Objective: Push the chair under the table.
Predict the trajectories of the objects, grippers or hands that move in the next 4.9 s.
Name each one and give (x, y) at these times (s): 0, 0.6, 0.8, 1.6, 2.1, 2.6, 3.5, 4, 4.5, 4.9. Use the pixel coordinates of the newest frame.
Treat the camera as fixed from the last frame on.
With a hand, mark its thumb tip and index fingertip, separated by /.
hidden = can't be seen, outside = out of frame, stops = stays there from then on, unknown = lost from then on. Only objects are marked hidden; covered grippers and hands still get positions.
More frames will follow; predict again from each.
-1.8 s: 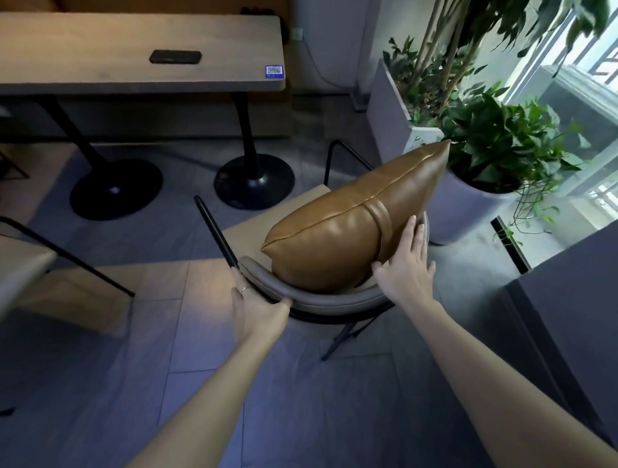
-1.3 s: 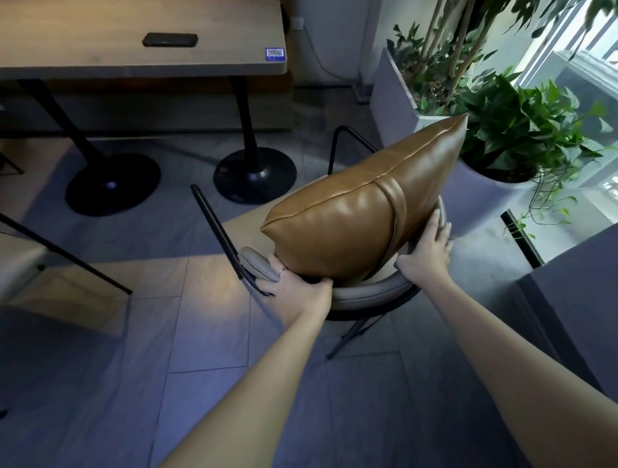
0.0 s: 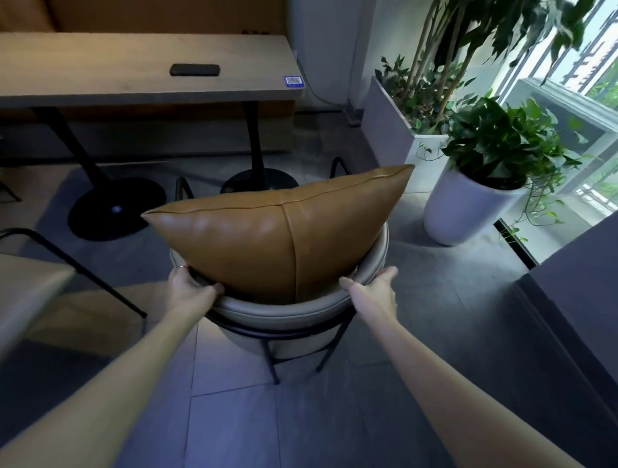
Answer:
grey armchair with brown leather cushion: (288, 294) (259, 287) (252, 275) (252, 257) (255, 251) (255, 237) (235, 191) (227, 176) (228, 176) (234, 176)
left hand: (222, 288)/(203, 270) (210, 278)/(159, 262) (200, 264)/(157, 249) (212, 247)/(158, 231) (197, 235)/(178, 209) (199, 218)/(182, 193) (184, 167)/(171, 146) (176, 150)/(165, 134) (180, 150)/(169, 139) (179, 152)/(146, 131)
right hand: (343, 279)/(374, 277) (323, 263)/(353, 249) (315, 254)/(348, 242) (319, 241)/(336, 230) (306, 249)/(330, 245) (302, 234)/(324, 233) (274, 190)/(296, 195) (264, 176)/(285, 181) (267, 178)/(290, 179) (270, 172)/(299, 177)

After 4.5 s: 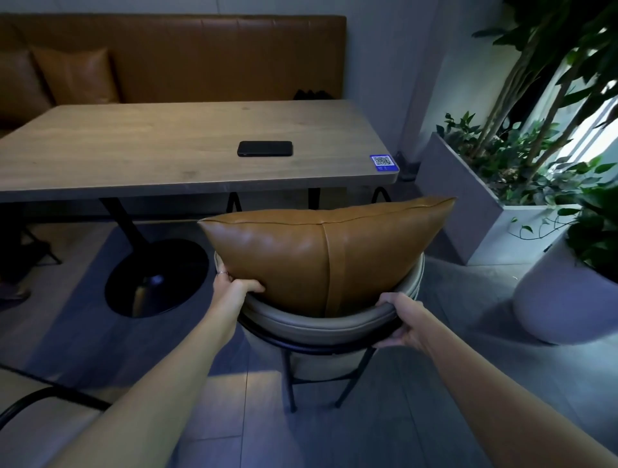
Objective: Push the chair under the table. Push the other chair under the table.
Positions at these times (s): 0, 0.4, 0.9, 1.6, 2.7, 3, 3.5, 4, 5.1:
grey armchair with brown leather cushion: (323, 314) (324, 316) (321, 320) (318, 322) (316, 317) (320, 319) (332, 316) (268, 302) (268, 302)
left hand: (266, 288)/(245, 259) (263, 288)/(218, 253) (427, 260)/(406, 188) (391, 264)/(400, 205) (391, 262)/(400, 204) (396, 262)/(404, 204) (371, 265)/(371, 219) (206, 31)/outside unknown
right hand: (372, 311)/(395, 301) (376, 303)/(407, 299) (391, 290)/(407, 296) (387, 299)/(403, 301) (383, 296)/(400, 295) (386, 292)/(404, 295) (407, 277)/(414, 277) (326, 5)/outside unknown

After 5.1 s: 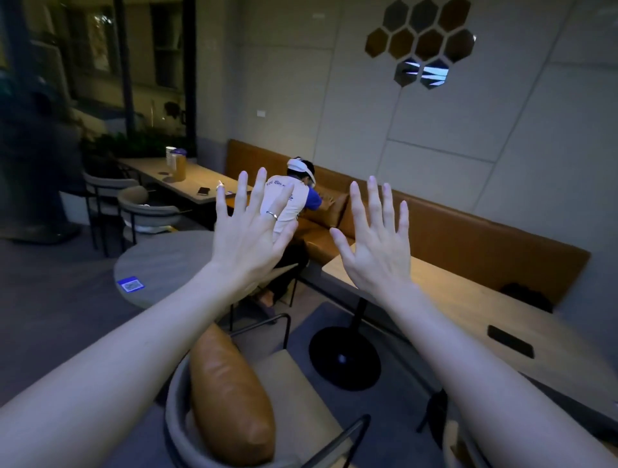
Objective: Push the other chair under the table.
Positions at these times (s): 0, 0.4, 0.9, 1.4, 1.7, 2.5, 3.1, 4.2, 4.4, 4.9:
grey armchair with brown leather cushion: (251, 410) (251, 410) (251, 410) (251, 410) (251, 410) (239, 453) (254, 445) (305, 400) (312, 394) (325, 385)
left hand: (293, 220)/(287, 184) (264, 222)/(259, 201) (248, 295)/(256, 279) (220, 329)/(228, 317) (212, 320)/(209, 300) (192, 383)/(205, 348) (204, 376)/(216, 345) (263, 340)/(263, 313) (271, 334)/(269, 308) (288, 329)/(284, 306)
right hand: (336, 227)/(357, 185) (298, 224)/(316, 201) (283, 318)/(311, 308) (251, 394)/(284, 393) (255, 408)/(295, 423) (219, 464)/outside (244, 456)/(272, 463) (313, 394)/(332, 397) (321, 388)/(338, 389) (339, 377)/(356, 378)

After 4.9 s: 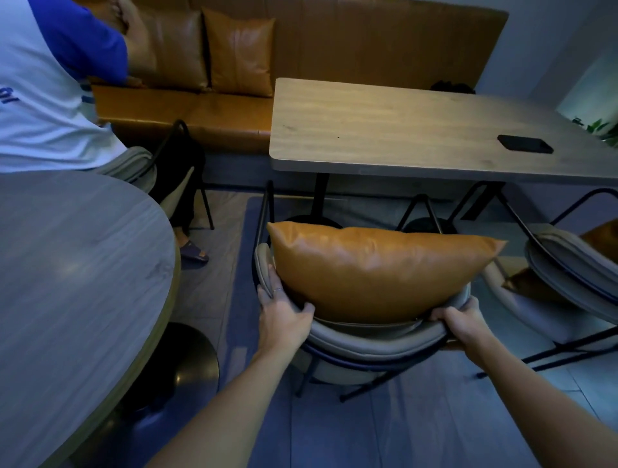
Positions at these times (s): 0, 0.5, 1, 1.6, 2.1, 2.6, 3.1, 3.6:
grey armchair with brown leather cushion: (359, 314) (358, 308) (364, 304) (352, 306) (358, 307) (366, 307) (370, 305) (371, 304)
left hand: (308, 301)/(268, 265) (310, 292)/(271, 259) (317, 285)/(278, 255) (317, 290)/(271, 257) (317, 291)/(270, 259) (324, 290)/(283, 254) (293, 284)/(286, 255) (300, 289)/(287, 261)
right hand: (432, 319)/(451, 303) (425, 311)/(469, 291) (431, 303)/(476, 282) (411, 314)/(447, 289) (413, 314)/(441, 293) (412, 313)/(440, 301) (301, 317)/(308, 308) (315, 324)/(302, 287)

